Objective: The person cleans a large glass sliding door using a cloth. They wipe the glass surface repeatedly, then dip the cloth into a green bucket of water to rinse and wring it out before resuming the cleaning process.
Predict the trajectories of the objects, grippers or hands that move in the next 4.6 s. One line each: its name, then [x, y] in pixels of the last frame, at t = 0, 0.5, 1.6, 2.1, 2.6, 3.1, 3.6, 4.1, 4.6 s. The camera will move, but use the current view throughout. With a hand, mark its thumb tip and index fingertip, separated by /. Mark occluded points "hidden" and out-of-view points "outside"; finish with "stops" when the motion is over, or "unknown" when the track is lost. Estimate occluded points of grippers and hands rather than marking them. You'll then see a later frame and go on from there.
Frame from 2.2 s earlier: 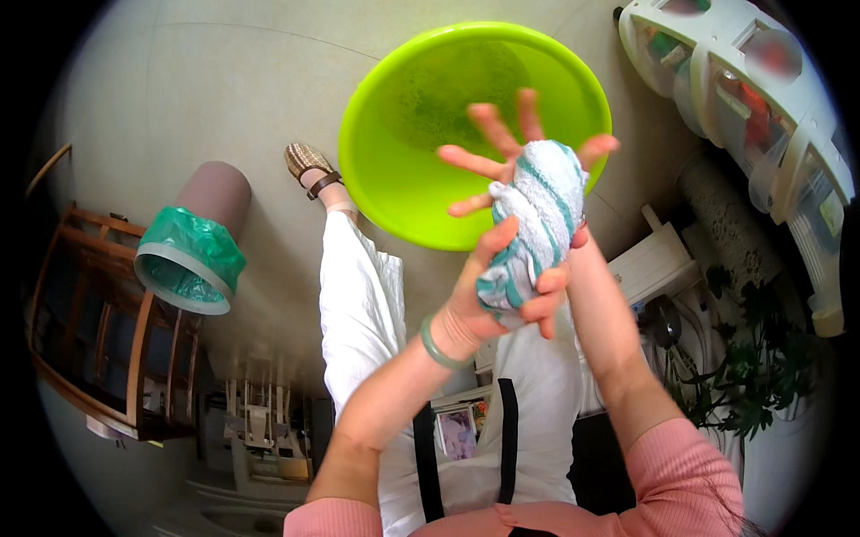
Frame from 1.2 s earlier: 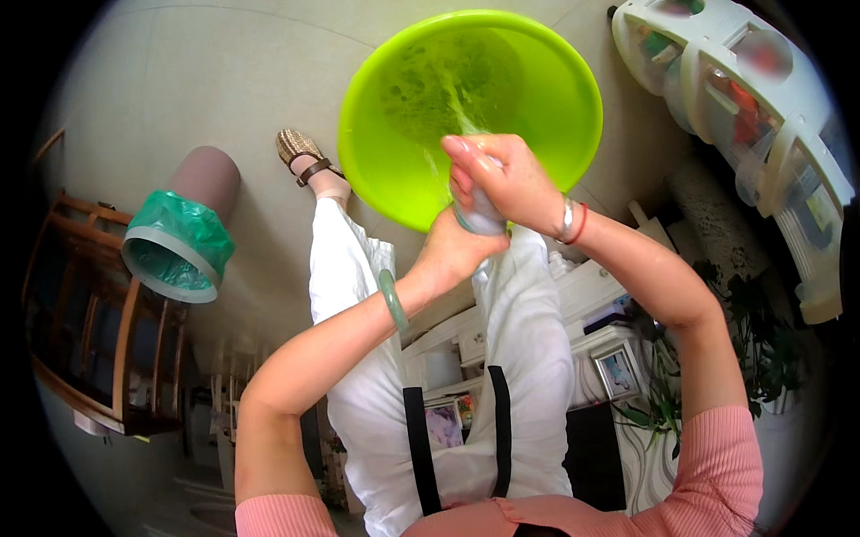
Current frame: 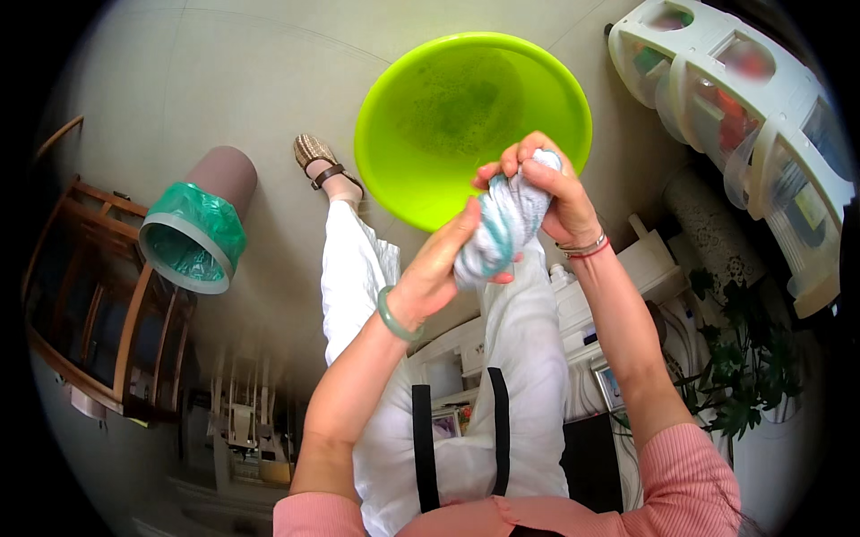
white cloth with teal stripes: [505, 222] [499, 262] [497, 291] [479, 233] [486, 205] [538, 458] hidden hidden hidden
left hand: [464, 204]/[504, 210] [462, 219]/[438, 190] [526, 341]/[526, 330] [507, 267]/[517, 256] [509, 258]/[519, 248] [285, 402]/[472, 314] unknown
right hand: [525, 170]/[510, 154] [575, 299]/[559, 297] [449, 208]/[479, 249] [443, 167]/[458, 204] [465, 150]/[464, 171] unknown

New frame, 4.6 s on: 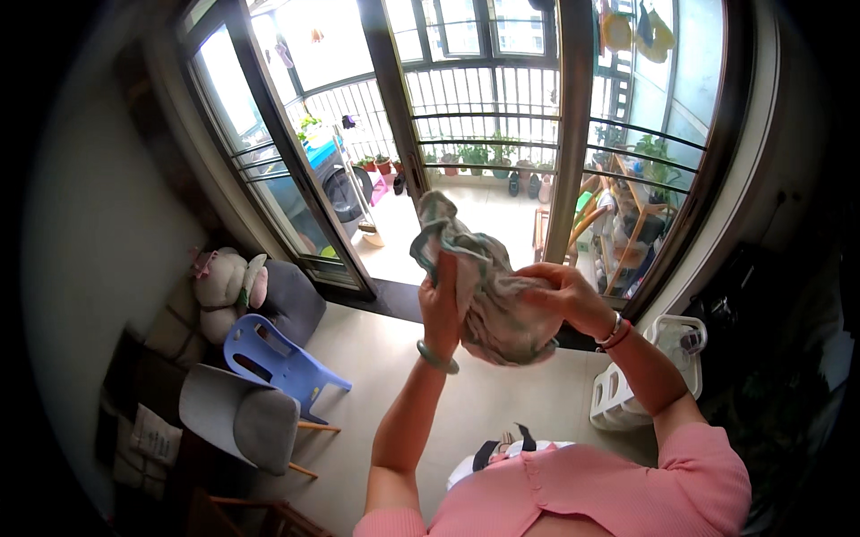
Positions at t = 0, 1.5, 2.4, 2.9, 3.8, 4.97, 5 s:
white cloth with teal stripes: [490, 289] [479, 247] [494, 220] [580, 240] [664, 169] [645, 32] [647, 25]
left hand: [440, 257]/[462, 254] [442, 228]/[452, 225] [447, 198]/[447, 192] [545, 187]/[532, 166] [669, 100]/[672, 80] [642, 9]/outside [641, 0]/outside
right hand: [526, 288]/[514, 268] [538, 222]/[542, 211] [561, 205]/[565, 206] [648, 213]/[631, 223] [654, 183]/[652, 183] [638, 8]/[636, 4] [637, 1]/outside

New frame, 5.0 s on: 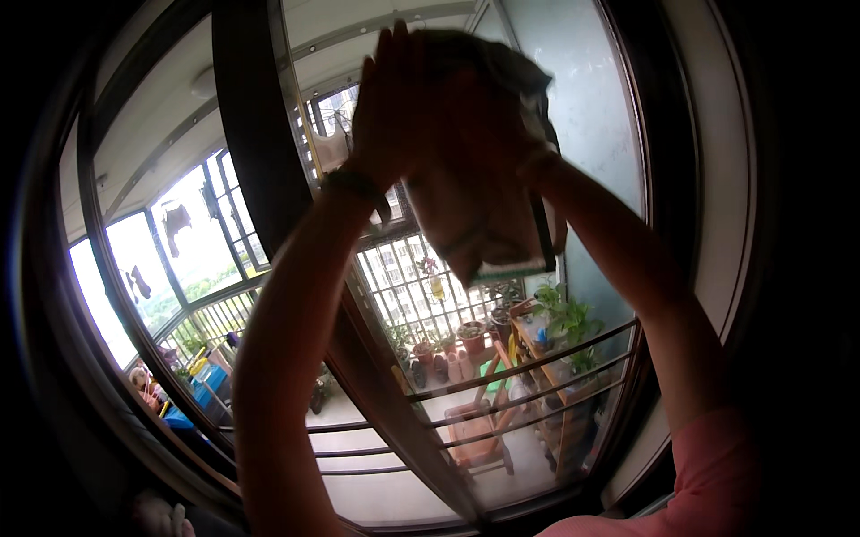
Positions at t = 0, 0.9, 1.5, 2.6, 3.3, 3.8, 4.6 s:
white cloth with teal stripes: [468, 148] [496, 317] [408, 132] [390, 66] [550, 336] [554, 172] [612, 333]
left hand: [438, 96]/[455, 62] [514, 378]/[476, 312] [362, 134]/[344, 71] [399, 72]/[357, 18] [547, 399]/[549, 354] [572, 191]/[583, 134] [610, 386]/[620, 337]
right hand: [429, 103]/[431, 93] [483, 332]/[463, 298] [353, 114]/[353, 87] [369, 60]/[353, 37] [520, 351]/[517, 329] [533, 172]/[536, 127] [584, 353]/[596, 327]

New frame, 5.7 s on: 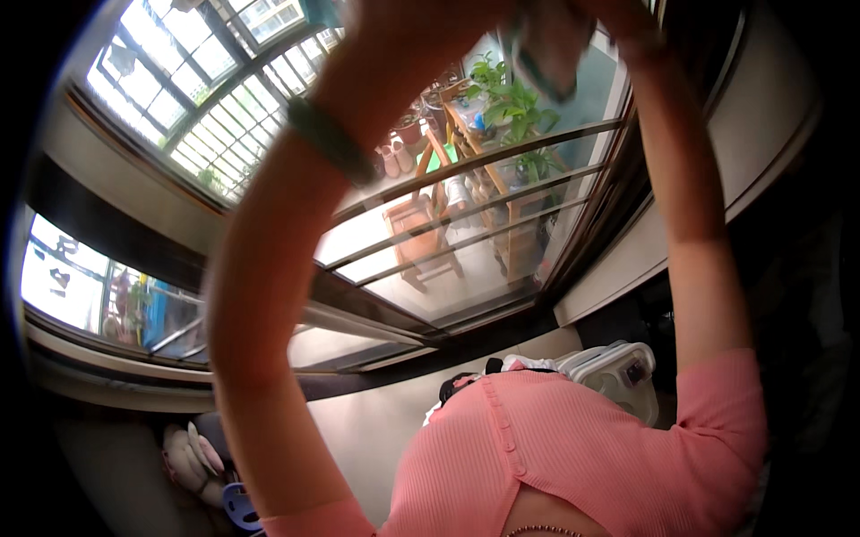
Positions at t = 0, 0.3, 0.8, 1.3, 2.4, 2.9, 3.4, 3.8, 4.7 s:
white cloth with teal stripes: [548, 40] [534, 202] [475, 148] [370, 171] [330, 183] [430, 281] [228, 103] hidden [270, 94]
left hand: [488, 2]/outside [490, 251]/[519, 218] [480, 229]/[455, 179] [362, 238]/[300, 212] [332, 261]/[253, 253] [438, 297]/[412, 274] [319, 175]/[248, 132] [270, 52]/outside [367, 116]/[366, 40]
right hand: outside [503, 216]/[504, 188] [459, 168]/[454, 149] [305, 203]/[290, 178] [264, 117]/[233, 98] [419, 293]/[402, 282] [258, 178]/[208, 169] unknown

